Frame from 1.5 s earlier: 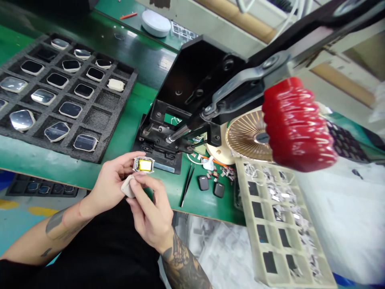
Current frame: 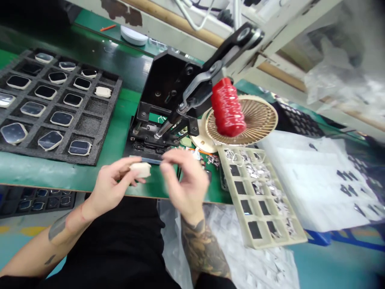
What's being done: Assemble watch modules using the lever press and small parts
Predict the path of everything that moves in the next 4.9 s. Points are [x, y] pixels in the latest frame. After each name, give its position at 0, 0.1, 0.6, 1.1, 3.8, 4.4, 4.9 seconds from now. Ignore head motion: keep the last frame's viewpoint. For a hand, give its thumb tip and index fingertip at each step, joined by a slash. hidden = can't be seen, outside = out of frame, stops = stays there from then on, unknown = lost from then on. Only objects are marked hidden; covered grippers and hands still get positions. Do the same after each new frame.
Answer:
black tweezers: [183, 177] [183, 177] [183, 177] hidden [183, 173] [197, 179] [186, 186]
cream-backed smartwatch module: hidden hidden [165, 141] [149, 138] [101, 107] stops
smartwatch module: [79, 148] [79, 148] [79, 148] [79, 148] [132, 171] [151, 169] [150, 170]
left hand: [139, 170]/[142, 161] [139, 165]/[140, 154] [141, 180]/[140, 165] [139, 171]/[143, 156] [131, 177]/[133, 157] [157, 172]/[156, 159] [156, 174]/[155, 160]
right hand: [168, 163]/[166, 157] [198, 155]/[204, 121] [264, 136]/[263, 96] [154, 145]/[145, 137] [179, 175]/[179, 163] [188, 180]/[188, 176] [174, 181]/[176, 179]

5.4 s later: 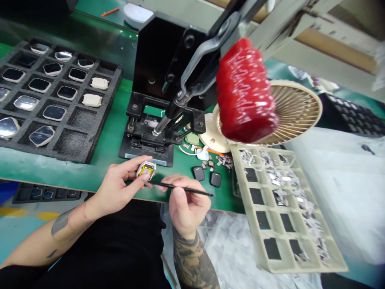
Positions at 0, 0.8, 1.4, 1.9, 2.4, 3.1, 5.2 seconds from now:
black tweezers: [180, 188] [177, 186] [196, 194] outside [178, 166] [179, 178] [179, 178]
smartwatch module: [146, 170] [145, 168] [144, 168] [142, 169] [142, 172] [143, 172] [131, 164]
left hand: [150, 175]/[153, 158] [148, 174]/[148, 154] [140, 171]/[145, 169] [146, 174]/[140, 147] [148, 179]/[146, 164] [149, 178]/[141, 163] [141, 174]/[132, 158]
right hand: [176, 187]/[173, 183] [166, 185]/[169, 179] [196, 196]/[194, 194] outside [189, 183]/[182, 176] [295, 200]/[283, 188] [160, 216]/[167, 205]

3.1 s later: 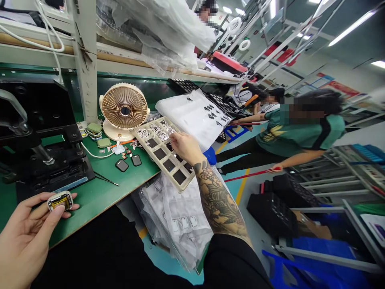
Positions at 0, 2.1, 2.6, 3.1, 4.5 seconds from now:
smartwatch module: [60, 201] [36, 205] hidden hidden [62, 206]
cream watch back cover: hidden hidden hidden [212, 189] [61, 203]
left hand: [67, 202]/[55, 194] [54, 205]/[36, 199] unknown
right hand: [174, 142]/[168, 140] [102, 222]/[98, 209] [200, 201]/[203, 198] [208, 189]/[215, 183] [64, 202]/[65, 201]

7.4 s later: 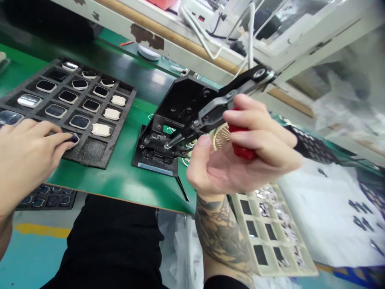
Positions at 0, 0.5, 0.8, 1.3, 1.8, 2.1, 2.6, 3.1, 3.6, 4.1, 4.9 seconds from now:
red-handled press lever: [242, 135] [237, 125] stops
black tweezers: [182, 188] [181, 181] [205, 202] [204, 196] [196, 202] [199, 196] [197, 190] [193, 196] [194, 188] [195, 189] outside
smartwatch module: [71, 140] [111, 156] [133, 165] [167, 178] [166, 180] [166, 180] [167, 181] [166, 179] [167, 183] [166, 178] [167, 183]
right hand: [199, 129]/[214, 111] [183, 190]/[179, 174] [204, 203]/[200, 193] [194, 192]/[199, 188] [181, 194]/[188, 190] [184, 190]/[189, 187] [186, 189]/[187, 185] [180, 191]/[184, 187] [184, 188]/[182, 184] [188, 188]/[190, 183] [345, 237]/[354, 232]

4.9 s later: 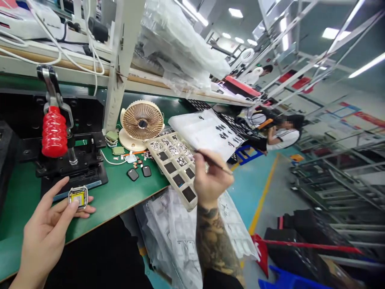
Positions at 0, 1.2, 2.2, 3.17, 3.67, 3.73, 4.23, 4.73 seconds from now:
black tweezers: [214, 163] [111, 182] stops
smartwatch module: [78, 197] [84, 197] [86, 199] hidden hidden hidden [87, 195] [81, 195]
cream watch back cover: hidden hidden hidden hidden hidden hidden [195, 195] [80, 192]
left hand: [81, 197]/[70, 176] [89, 201]/[84, 189] [93, 199]/[95, 195] unknown
right hand: [196, 153]/[198, 148] [191, 149]/[190, 150] [96, 194]/[90, 193] [118, 231]/[118, 217] [216, 222]/[221, 223] [217, 221]/[222, 223] [195, 199]/[202, 194] [88, 199]/[80, 189]

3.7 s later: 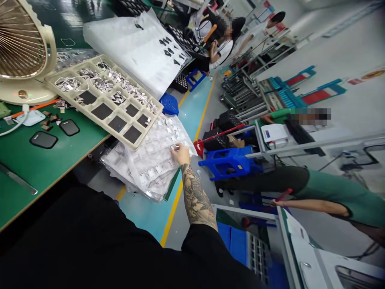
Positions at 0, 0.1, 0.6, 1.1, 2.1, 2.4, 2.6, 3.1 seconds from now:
cream watch back cover: hidden hidden [126, 133] outside outside outside outside outside
right hand: [172, 145]/[175, 144] [172, 143]/[176, 143] [127, 138]/[130, 128] outside unknown

